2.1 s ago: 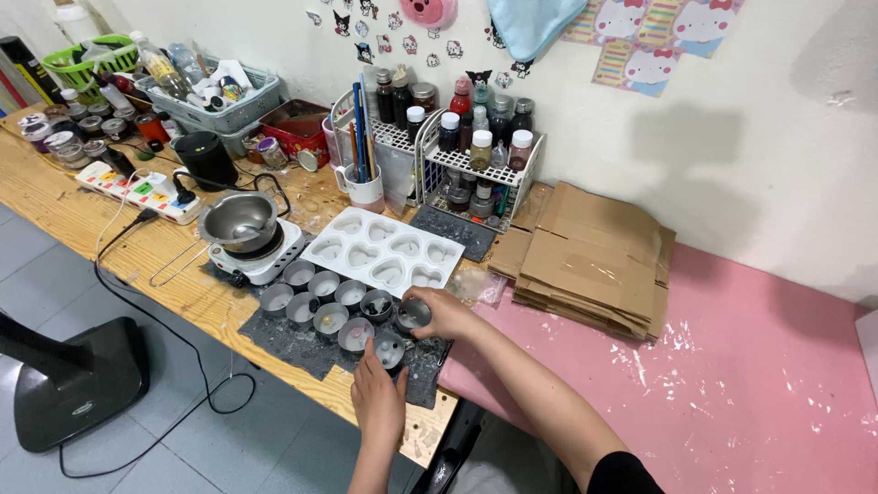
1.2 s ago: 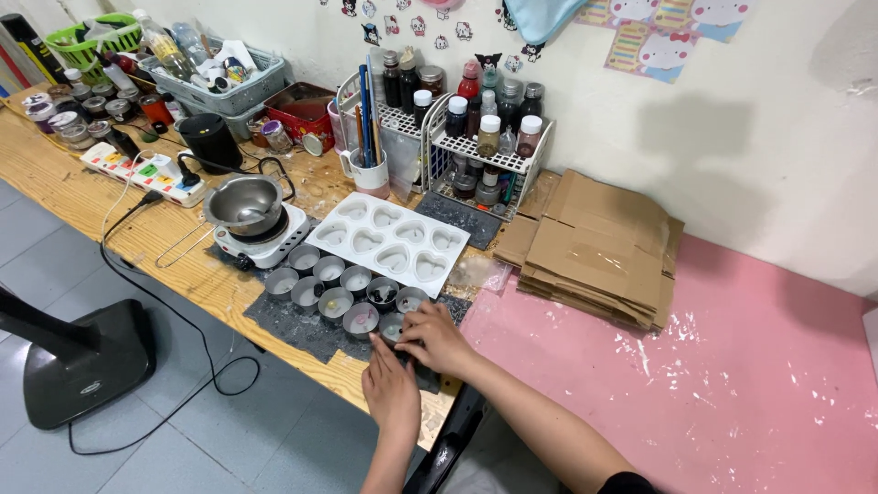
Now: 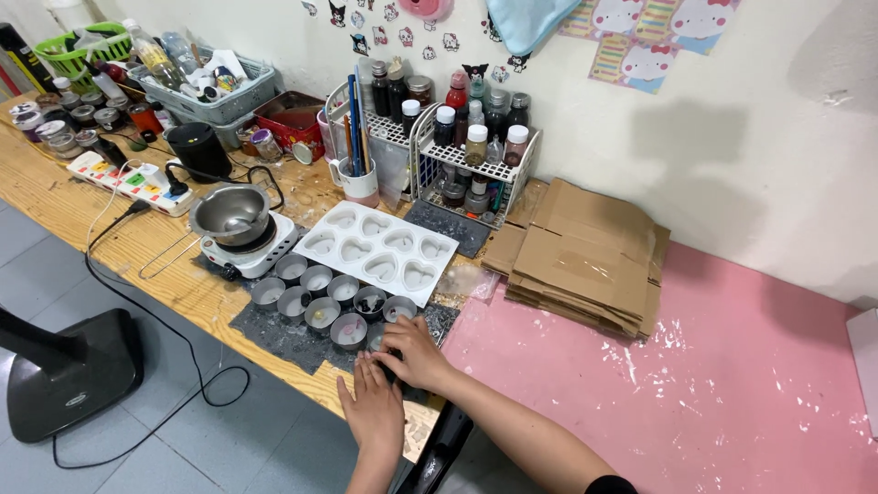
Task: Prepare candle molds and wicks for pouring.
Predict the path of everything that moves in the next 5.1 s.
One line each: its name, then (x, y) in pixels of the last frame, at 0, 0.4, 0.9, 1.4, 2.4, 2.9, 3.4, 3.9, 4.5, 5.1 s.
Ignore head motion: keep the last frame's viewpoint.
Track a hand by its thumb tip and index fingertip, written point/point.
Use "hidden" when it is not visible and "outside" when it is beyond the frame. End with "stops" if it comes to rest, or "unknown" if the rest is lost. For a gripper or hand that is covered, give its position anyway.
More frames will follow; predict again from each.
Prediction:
round metal candle tin with a dark spot: (379, 338) (377, 338) (377, 337) (379, 336) (381, 340) (379, 336) (382, 339) (494, 323) (507, 328) (513, 332)
left hand: (394, 383)/(369, 358) (390, 382)/(368, 356) (391, 382)/(371, 356) (384, 380)/(373, 353) (387, 374)/(370, 356) (412, 380)/(379, 349) (418, 386)/(384, 348) (419, 385)/(397, 348) (417, 366)/(387, 342) (409, 359)/(383, 339)
right hand: (377, 357)/(390, 359) (378, 357)/(389, 359) (375, 358)/(389, 358) (383, 350)/(393, 349) (386, 346)/(395, 344) (377, 357)/(391, 351) (388, 351)/(395, 348) (485, 345)/(493, 337) (474, 335)/(500, 300) (387, 334)/(408, 308)

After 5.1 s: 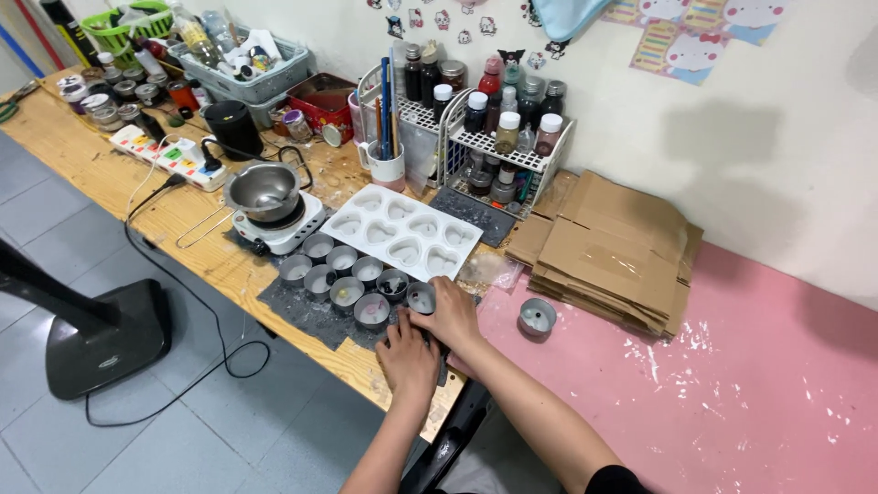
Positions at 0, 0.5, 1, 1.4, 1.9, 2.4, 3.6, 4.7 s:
round metal candle tin with pale wax: (421, 298) (422, 290) (427, 290) (423, 292) (424, 292) (423, 294) (437, 277) (572, 338)
left hand: (431, 338)/(406, 317) (430, 339)/(409, 310) (427, 337)/(407, 310) (432, 337)/(408, 309) (434, 335)/(407, 313) (437, 333)/(406, 313) (447, 333)/(413, 300) (457, 330)/(428, 295)
right hand: (411, 312)/(433, 288) (415, 309)/(421, 301) (417, 306)/(423, 307) (413, 307)/(422, 304) (419, 301)/(426, 302) (424, 293)/(431, 294) (440, 284)/(447, 285) (556, 349)/(593, 318)

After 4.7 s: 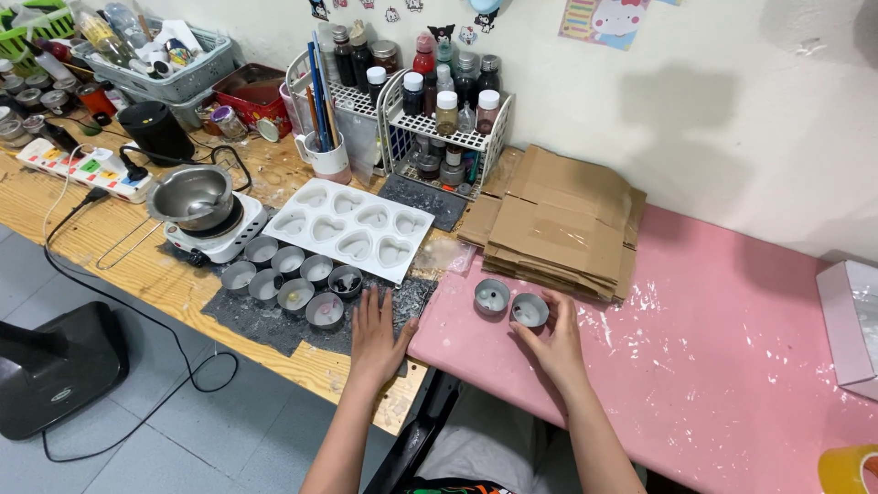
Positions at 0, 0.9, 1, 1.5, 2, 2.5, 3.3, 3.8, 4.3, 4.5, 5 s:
round metal candle tin with pink residue: (325, 312) (321, 313) (322, 313) (324, 309) (323, 305) (323, 299) (317, 224) (528, 333) (566, 336) stops
left hand: (416, 320)/(384, 289) (397, 351)/(371, 316) (397, 349)/(372, 314) (403, 344)/(370, 318) (404, 343)/(362, 316) (404, 344)/(360, 312) (395, 339)/(364, 314) (377, 330)/(356, 309) (377, 325)/(355, 309) (377, 314)/(363, 299) (406, 287)/(409, 288)
right hand: (514, 325)/(546, 290) (331, 340)/(332, 326) (330, 331)/(333, 324) (329, 320)/(335, 314) (322, 308)/(333, 306) (316, 293)/(327, 291) (325, 228)/(335, 222) (518, 357)/(528, 352) (549, 347)/(583, 320) (547, 351)/(596, 318) (422, 248)/(421, 244)

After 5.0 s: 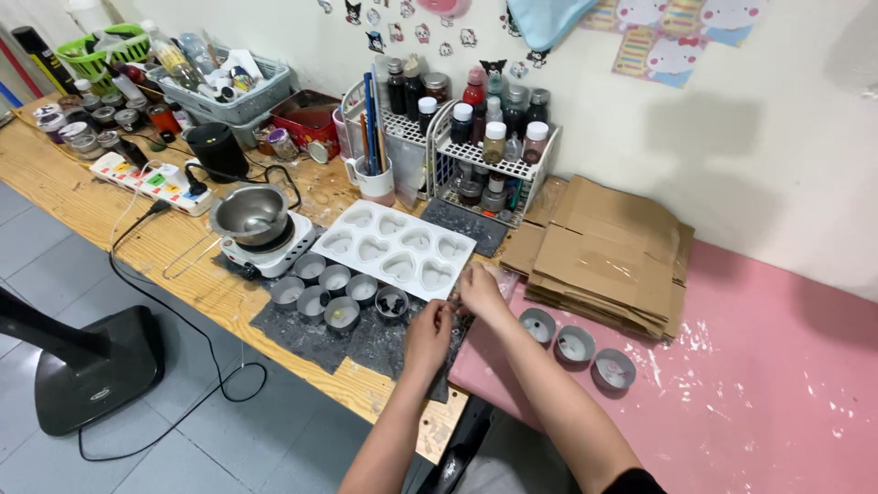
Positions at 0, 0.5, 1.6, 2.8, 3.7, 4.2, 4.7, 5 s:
white silicone heart mold: (395, 248) (396, 248) (420, 207) (790, 454) (758, 443) (779, 444) (756, 432) (750, 431)
left hand: (447, 308)/(449, 308) (457, 309)/(465, 309) (381, 219)/(411, 192) (643, 326)/(668, 350) (638, 339)/(647, 356) (705, 383)/(715, 365) (663, 424)/(663, 411) (663, 424)/(650, 413)
right hand: (462, 269)/(461, 265) (459, 252)/(467, 250) (469, 162)/(483, 162) outside outside outside outside/(874, 492) outside/(877, 493)

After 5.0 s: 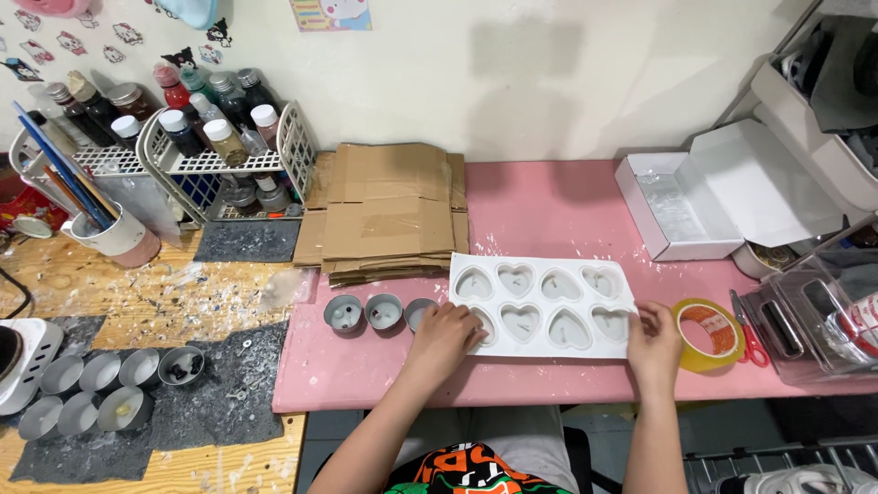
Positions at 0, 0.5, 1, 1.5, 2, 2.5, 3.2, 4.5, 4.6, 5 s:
round metal candle tin with a dark spot: (343, 314) (343, 314) (343, 314) (348, 318) (346, 311) (355, 307) (376, 307) (458, 224) (458, 223) (476, 226)
round metal candle tin with pale wax: (383, 313) (383, 313) (383, 313) (383, 313) (383, 313) (383, 313) (383, 313) (494, 220) stops
round metal candle tin with pink residue: (418, 314) (418, 314) (418, 314) (418, 314) (412, 320) (464, 272) (485, 253) (493, 250) stops
white silicone heart mold: (542, 307) (546, 315) (542, 321) stops
left hand: (484, 335)/(473, 331) (469, 380)/(472, 356) (437, 365)/(436, 343) (368, 344)/(341, 301) (382, 344)/(356, 299) (395, 331)/(371, 297) (409, 326)/(388, 289) (466, 244)/(451, 199) (465, 243)/(449, 198) (477, 247)/(449, 194)
right hand: (631, 315)/(639, 304) (638, 319)/(640, 309) (629, 321)/(634, 310) (545, 324)/(558, 294) (416, 349)/(410, 292) (453, 288)/(456, 247) (469, 254)/(490, 221) (482, 220)/(503, 211) (484, 199)/(504, 199) (486, 214)/(482, 217)

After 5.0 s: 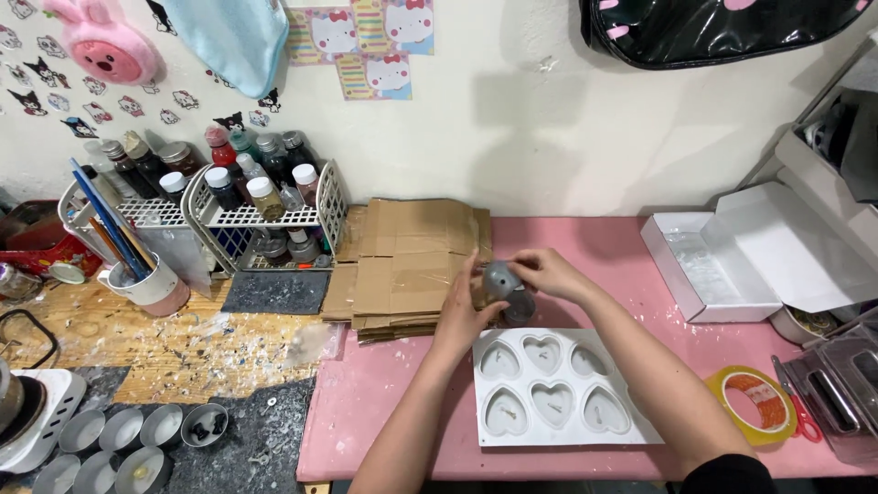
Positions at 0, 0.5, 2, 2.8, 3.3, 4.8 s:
round metal candle tin with a dark spot: (501, 280) (517, 254) stops
round metal candle tin with black bits: (204, 425) (204, 425) (204, 425) (204, 425) (215, 399) (541, 255)
white silicone heart mold: (569, 387) (569, 387) (453, 378) (441, 387) stops
left hand: (504, 303)/(478, 250) (486, 322)/(481, 310) (355, 364)/(353, 373) (239, 446)/(207, 443) (240, 443)/(204, 426) (228, 437)/(211, 430)
right hand: (510, 268)/(505, 270) (532, 251)/(532, 250) (543, 343)/(545, 341) (268, 437)/(256, 387) (219, 423)/(218, 381) (532, 271)/(538, 234)

